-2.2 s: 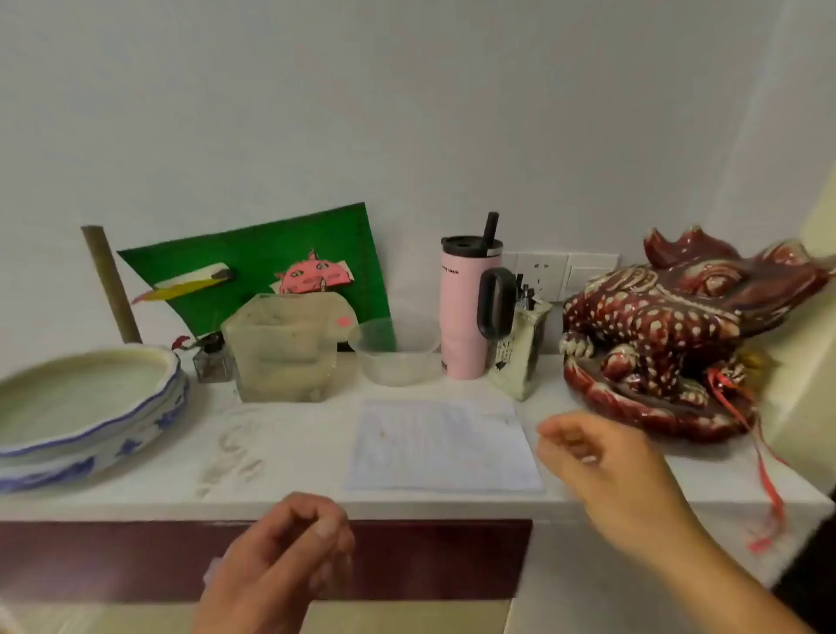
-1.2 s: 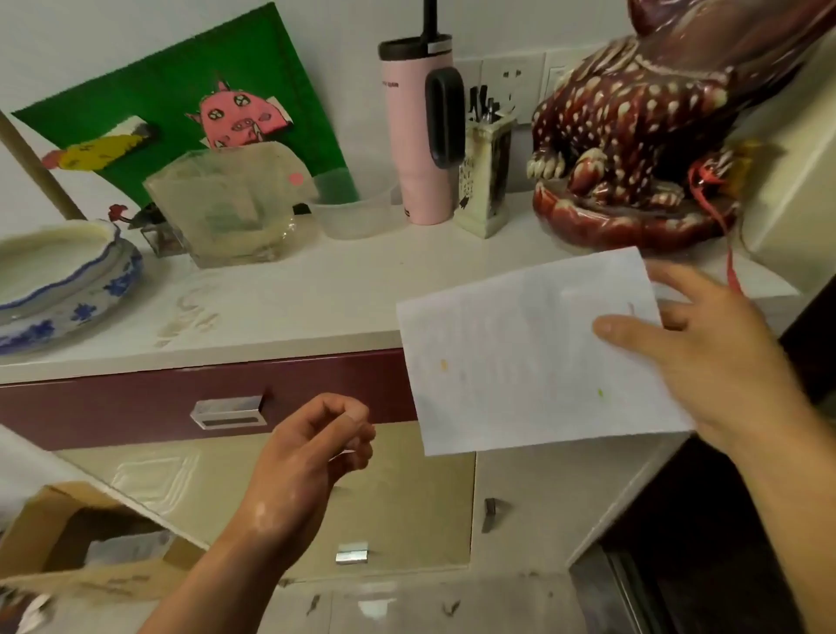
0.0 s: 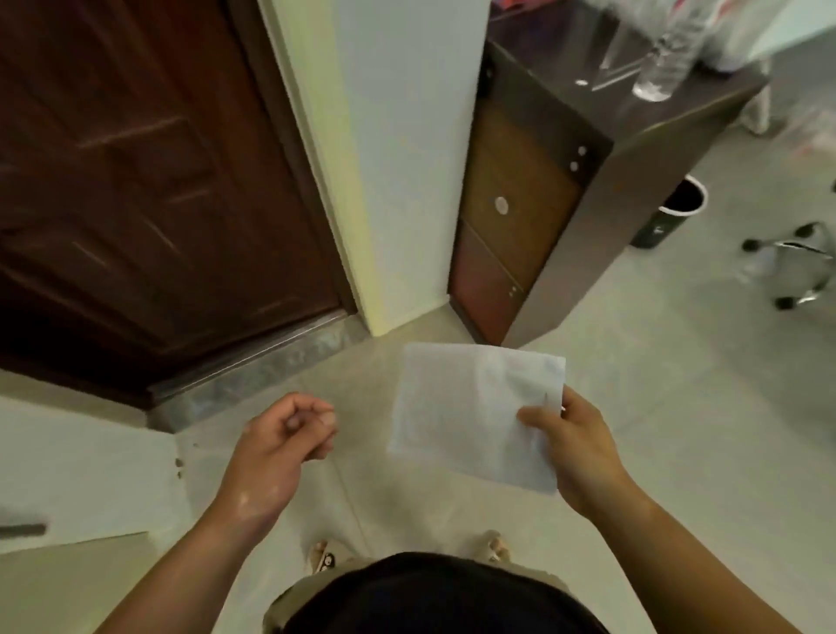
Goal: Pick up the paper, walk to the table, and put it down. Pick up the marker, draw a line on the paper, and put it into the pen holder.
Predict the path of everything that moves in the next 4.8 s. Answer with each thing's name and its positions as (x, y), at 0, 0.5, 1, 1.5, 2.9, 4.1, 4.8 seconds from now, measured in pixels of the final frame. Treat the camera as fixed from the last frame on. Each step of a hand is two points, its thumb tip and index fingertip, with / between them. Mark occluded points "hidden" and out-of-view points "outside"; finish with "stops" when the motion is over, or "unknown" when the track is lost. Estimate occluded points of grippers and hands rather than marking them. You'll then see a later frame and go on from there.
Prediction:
white sheet of paper: (477, 414) (761, 405) outside outside outside outside outside
left hand: (327, 419)/(332, 416) (638, 333)/(650, 330) (803, 201)/(813, 199) outside outside outside outside
right hand: (519, 403)/(521, 379) (813, 412)/(819, 396) outside outside outside outside outside

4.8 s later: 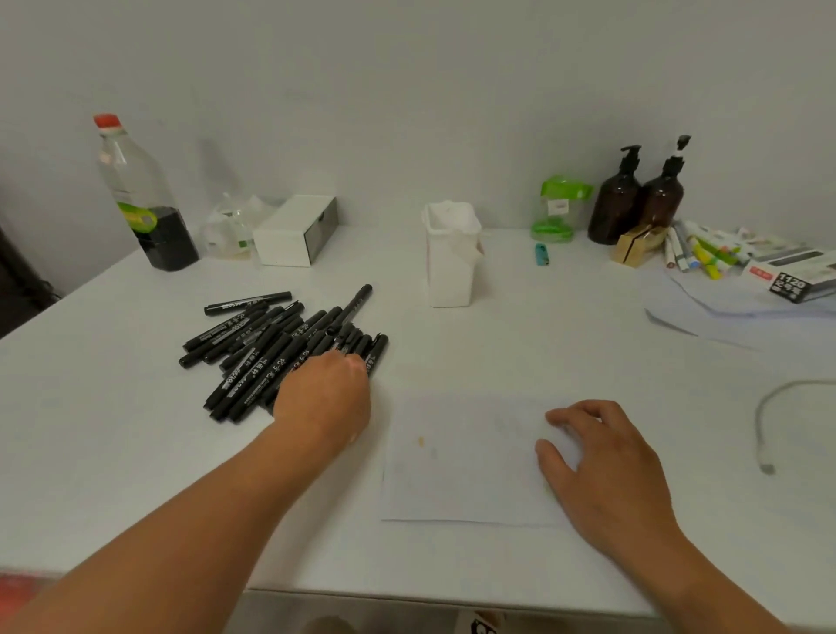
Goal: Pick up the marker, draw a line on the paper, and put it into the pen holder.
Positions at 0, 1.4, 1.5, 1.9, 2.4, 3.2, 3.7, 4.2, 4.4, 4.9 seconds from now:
black permanent marker: (371, 358) (468, 356) (467, 354) (489, 354) (543, 335) (493, 363) (497, 362) (502, 361) (524, 344) (523, 328)
left hand: (346, 383)/(352, 385) (449, 366)/(434, 380) (450, 364)/(432, 379) (456, 401)/(444, 361) (473, 421)/(455, 383) (468, 414)/(453, 375) (468, 415)/(454, 376) (468, 416)/(454, 377) (467, 416)/(453, 375) (422, 350)/(435, 330)
right hand: (543, 444)/(549, 420) (440, 358)/(443, 360) (438, 355)/(443, 361) (470, 349)/(478, 356) (507, 345)/(506, 348) (459, 374)/(463, 370) (466, 375)/(467, 369) (471, 375)/(472, 372) (489, 352)/(491, 352) (500, 333)/(496, 327)

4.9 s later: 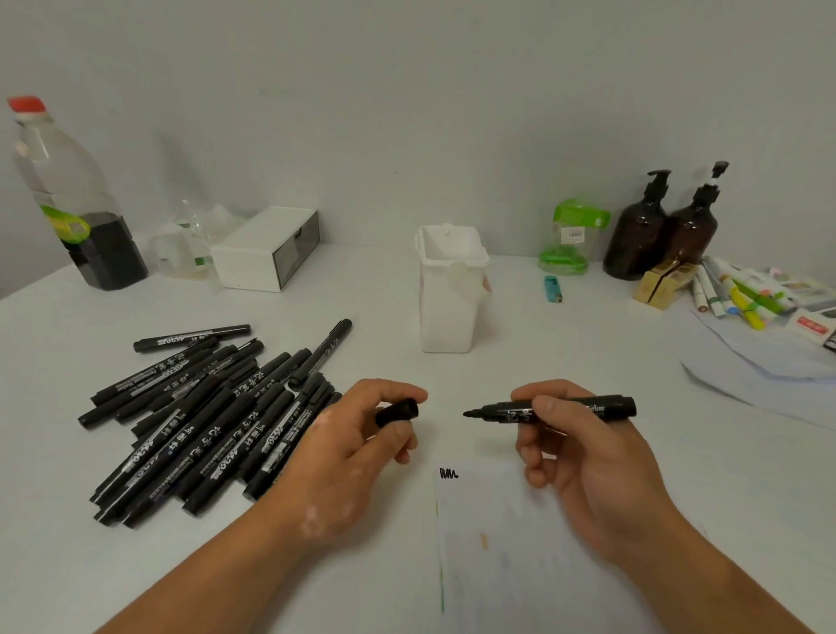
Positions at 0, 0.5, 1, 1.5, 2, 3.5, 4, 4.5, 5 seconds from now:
black permanent marker: (551, 410) (508, 424) (493, 426) (490, 423) (446, 452) (433, 258) stops
black permanent marker: (321, 353) (321, 353) (321, 353) (321, 353) (321, 353) (316, 355) (358, 360) (539, 424) (551, 437)
left hand: (407, 429)/(426, 402) (443, 456)/(438, 420) (434, 448)/(436, 424) (451, 437)/(444, 401) (434, 451)/(427, 406) (413, 432)/(419, 438) (411, 437)/(415, 440) (423, 476)/(429, 472) (530, 470)/(533, 438)
right hand: (519, 417)/(512, 405) (498, 428)/(485, 416) (471, 420)/(471, 429) (483, 420)/(469, 426) (419, 476)/(422, 467) (350, 329)/(326, 316) (381, 354)/(376, 354) (527, 452)/(521, 447) (528, 447)/(519, 450)

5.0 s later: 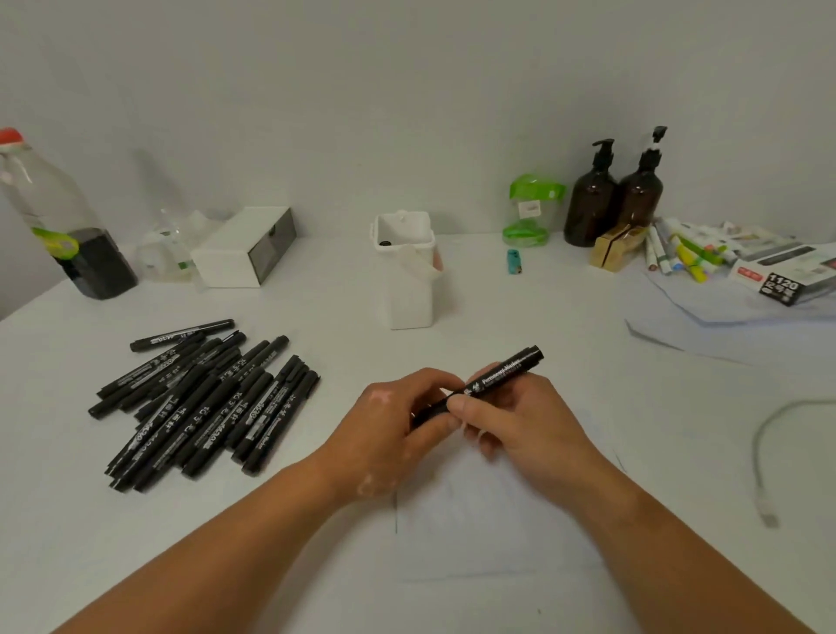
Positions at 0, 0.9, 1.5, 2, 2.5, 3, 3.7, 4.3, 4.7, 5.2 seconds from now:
black permanent marker: (477, 387) (467, 401) (478, 383) (463, 402) (465, 404) (468, 400) (504, 372) (469, 377) (450, 390) (449, 386)
left hand: (463, 416)/(467, 391) (454, 424)/(443, 403) (427, 462)/(411, 414) (426, 459)/(411, 413) (424, 462)/(412, 414) (423, 463)/(413, 415) (394, 420)/(386, 395) (406, 402)/(404, 383) (412, 402)/(405, 398) (414, 398)/(402, 397)
right hand: (453, 396)/(452, 400) (446, 401)/(455, 405) (434, 402)/(439, 400) (426, 415)/(427, 411) (428, 419)/(428, 411) (435, 417)/(436, 415) (460, 377)/(474, 382) (463, 376)/(457, 373) (443, 392)/(435, 377) (434, 387)/(430, 376)

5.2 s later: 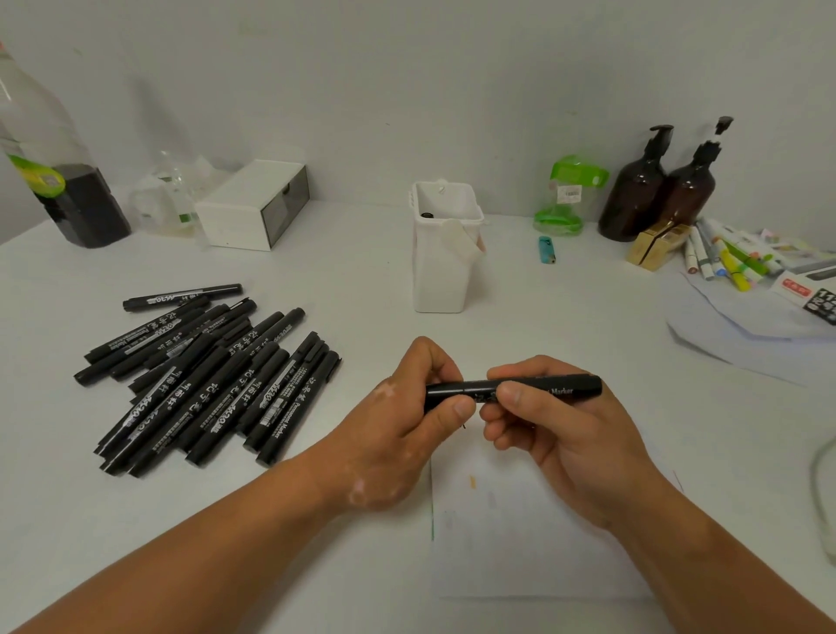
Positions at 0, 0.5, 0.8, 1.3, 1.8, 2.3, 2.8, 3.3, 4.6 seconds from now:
black permanent marker: (512, 390) (451, 380) (455, 323) (450, 174) (436, 216) (420, 212) hidden hidden hidden
black permanent marker: (300, 408) (300, 408) (300, 408) (300, 408) (300, 408) (300, 408) (304, 417) (355, 420) (500, 396)
left hand: (470, 399)/(453, 396) (435, 372)/(423, 362) (416, 351)/(408, 320) (420, 367)/(417, 365) (421, 368)/(418, 369) (403, 352)/(398, 357) (257, 369)/(251, 380) (250, 445)/(244, 463) (490, 410)/(475, 417)
right hand: (502, 392)/(487, 375) (470, 404)/(472, 373) (432, 319)/(422, 269) (458, 151)/(446, 133) (450, 200)/(429, 209) (408, 280)/(394, 279) (330, 403)/(290, 388) (360, 415)/(352, 412) (480, 397)/(483, 404)

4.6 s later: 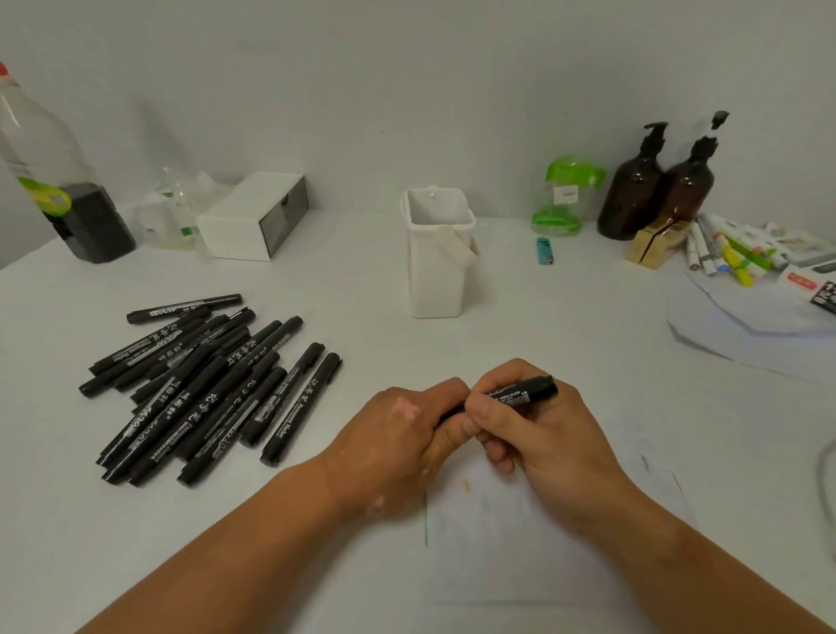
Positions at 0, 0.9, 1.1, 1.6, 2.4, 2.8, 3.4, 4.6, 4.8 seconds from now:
black permanent marker: (494, 399) (541, 391) (525, 404) (518, 408) (528, 407) (547, 397) (561, 369) (491, 406) (492, 408)
left hand: (479, 413)/(468, 421) (476, 477)/(456, 412) (475, 475)/(457, 413) (474, 475)/(456, 414) (473, 476)/(455, 416) (472, 475)/(455, 410) (421, 402)/(419, 368) (449, 403)/(446, 411) (452, 406)/(449, 416)
right hand: (469, 400)/(473, 407) (501, 401)/(503, 399) (486, 411)/(488, 407) (481, 416)/(481, 409) (486, 419)/(486, 412) (505, 406)/(505, 404) (543, 363)/(529, 365) (500, 417)/(508, 414) (500, 417)/(508, 412)

